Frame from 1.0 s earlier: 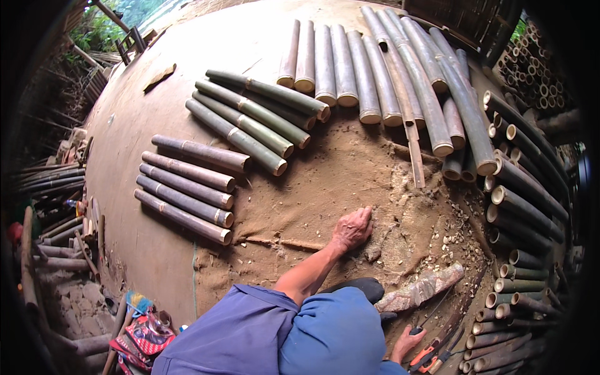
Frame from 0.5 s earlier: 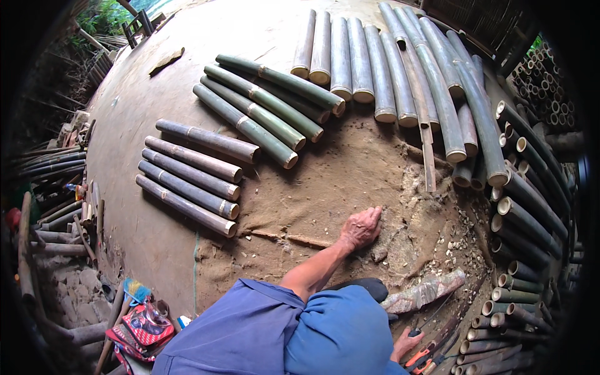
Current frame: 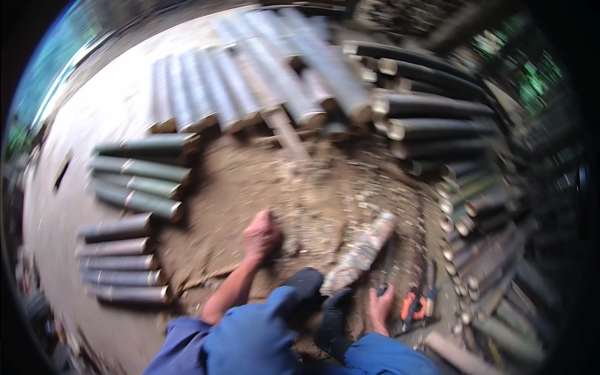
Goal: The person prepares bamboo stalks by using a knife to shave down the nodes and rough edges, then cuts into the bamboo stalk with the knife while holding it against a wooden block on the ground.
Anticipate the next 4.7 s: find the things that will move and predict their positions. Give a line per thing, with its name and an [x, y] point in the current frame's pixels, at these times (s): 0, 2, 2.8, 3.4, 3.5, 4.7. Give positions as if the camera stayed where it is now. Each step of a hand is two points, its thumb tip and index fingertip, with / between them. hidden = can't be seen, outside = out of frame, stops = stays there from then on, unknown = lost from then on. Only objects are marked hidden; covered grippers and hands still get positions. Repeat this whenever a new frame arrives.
grey-brown bamboo stalk: hidden [507, 272] [293, 208] [294, 202] [295, 202] [291, 208]
long knife with dark handle: [386, 270] [372, 258] [372, 258] [383, 260] [386, 263] [377, 260]
left hand: [275, 222]/[272, 217] [259, 216]/[255, 208] [312, 209]/[312, 213] [309, 233]/[300, 222] [307, 236]/[302, 220] [302, 224]/[308, 216]
right hand: [372, 290]/[386, 285] [483, 297]/[475, 296] [374, 292]/[367, 272] [375, 286]/[388, 278] [375, 287]/[386, 280] [377, 281]/[388, 278]

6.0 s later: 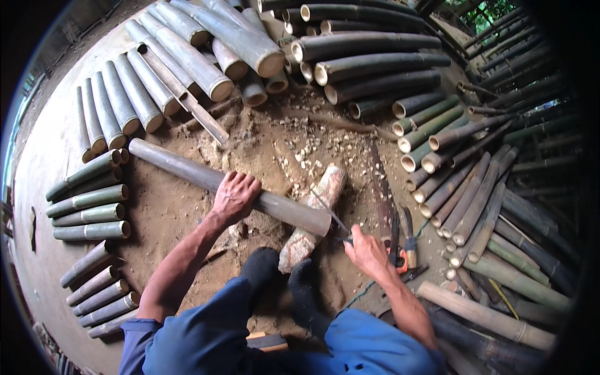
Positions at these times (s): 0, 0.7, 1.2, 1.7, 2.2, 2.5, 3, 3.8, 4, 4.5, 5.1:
long knife with dark handle: [335, 217] [328, 213] [329, 213] [327, 201] [332, 218] [324, 204] [335, 221] [336, 213] [334, 201] [326, 216] [331, 206]
left hand: [253, 197]/[255, 186] [255, 196]/[256, 187] [254, 197]/[256, 188] [244, 211]/[258, 183] [254, 201]/[253, 191] [254, 202]/[254, 190] [254, 200]/[256, 187] [252, 201]/[253, 190] [250, 203]/[251, 190] stops

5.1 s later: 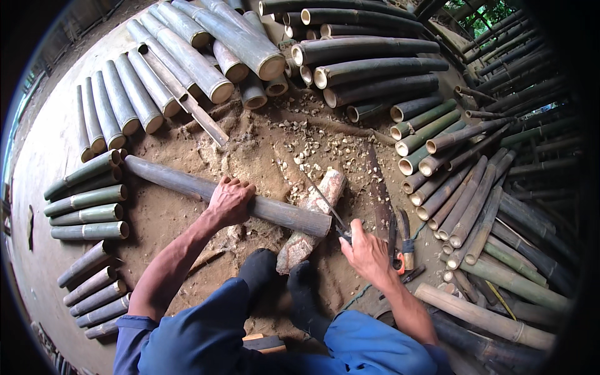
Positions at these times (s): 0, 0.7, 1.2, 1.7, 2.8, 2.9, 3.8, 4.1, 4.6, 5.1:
grey-brown bamboo stalk: [229, 196] [230, 197] [231, 197] [229, 199] [229, 200] [233, 198] [231, 203] [230, 205] [232, 203] [244, 208]
long knife with dark handle: [330, 208] [330, 215] [328, 206] [329, 217] [326, 211] [340, 223] [338, 210] [336, 222] [344, 220] [369, 212]
left hand: [248, 206]/[250, 195] [251, 202]/[252, 189] [251, 213]/[253, 192] [252, 209]/[253, 197] [254, 206]/[254, 195] [255, 205]/[256, 194] [255, 218]/[255, 197] [252, 216]/[251, 202] [254, 214]/[254, 202] [255, 220]/[252, 201]
right hand: [344, 242]/[355, 233] [344, 243]/[355, 234] [343, 243]/[355, 233] [342, 241]/[355, 234] [341, 244]/[352, 231] [347, 242]/[357, 234] [351, 242]/[362, 235] [344, 245]/[355, 236] [351, 241]/[360, 235] [361, 245]/[372, 240]

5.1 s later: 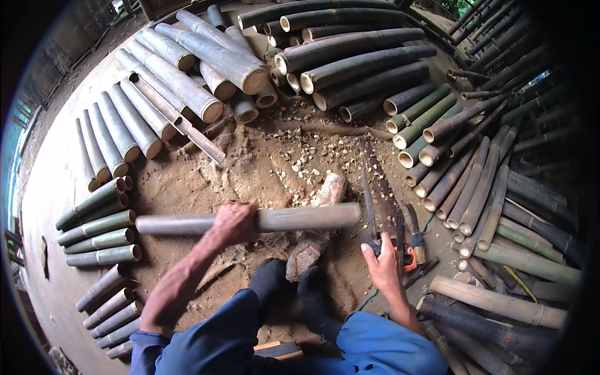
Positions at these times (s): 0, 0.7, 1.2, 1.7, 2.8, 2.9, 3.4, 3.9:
grey-brown bamboo stalk: [248, 221] [304, 222] [312, 230] [309, 231] [313, 233] [309, 233] [312, 233] [315, 235]
long knife with dark handle: [370, 211] [380, 214] [339, 216] [352, 210] [373, 197] [342, 214] [370, 204] [373, 195]
left hand: [260, 232]/[255, 214] [280, 260]/[268, 241] [313, 261]/[303, 236] [306, 257]/[299, 236] [311, 260]/[304, 242] [310, 259]/[301, 241] [304, 250]/[298, 244] [305, 254]/[302, 249]
right hand: [365, 245]/[377, 239] [375, 240]/[372, 242] [355, 226]/[363, 226] [360, 221]/[367, 223] [367, 213]/[375, 216] [356, 224]/[366, 223] [367, 217]/[373, 221] [366, 220]/[374, 223]

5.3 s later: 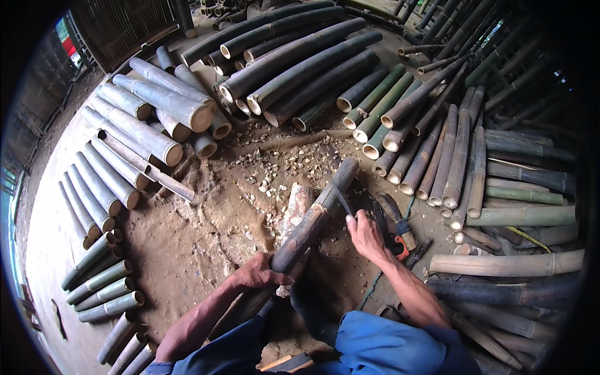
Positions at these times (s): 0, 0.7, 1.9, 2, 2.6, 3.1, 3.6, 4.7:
long knife with dark handle: [343, 202] [322, 223] [333, 209] [322, 217] [312, 224] [351, 213] [340, 213] [342, 201]
left hand: [289, 282]/[285, 267] [285, 275]/[277, 262] [276, 262]/[281, 265] [275, 263]/[283, 267] [267, 258]/[286, 270] [280, 280]/[277, 253] [286, 283]/[282, 264] [270, 297]/[269, 280]
right hand: [344, 221]/[353, 224] [329, 233]/[339, 231] [331, 227]/[342, 226] [327, 231]/[339, 229] [323, 236]/[334, 232] [351, 229]/[356, 231] [346, 229]/[357, 227] [356, 218]/[368, 216]

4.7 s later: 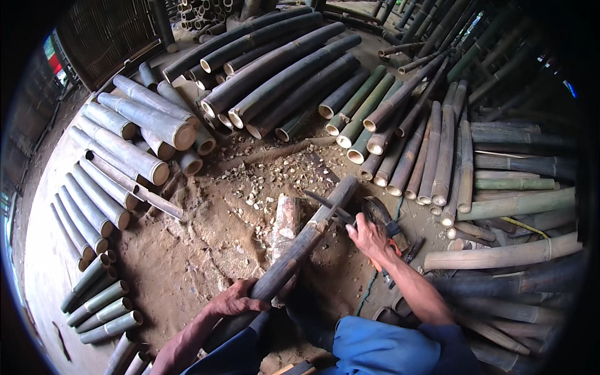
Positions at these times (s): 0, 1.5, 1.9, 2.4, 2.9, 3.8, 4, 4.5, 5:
grey-brown bamboo stalk: [289, 262] [293, 261] [293, 263] [289, 242] [291, 245] [292, 252] [291, 250] [299, 249] [294, 252]
long knife with dark handle: [335, 209] [322, 227] [314, 239] [338, 209] [314, 224] [307, 216] [328, 198] [355, 196] [354, 200]
left hand: [268, 308]/[266, 292] [277, 308]/[270, 291] [279, 309]/[272, 291] [265, 289]/[269, 269] [274, 291]/[273, 271] [282, 295]/[283, 279] [284, 293]/[281, 277] [290, 294]/[288, 279] [289, 295]/[282, 282]
right hand: [349, 225]/[361, 222] [334, 250]/[346, 249] [333, 260]/[344, 252] [342, 252]/[350, 233] [332, 256]/[340, 245] [326, 253]/[336, 244] [334, 252]/[345, 233] [349, 250]/[361, 231] [347, 250]/[356, 240]

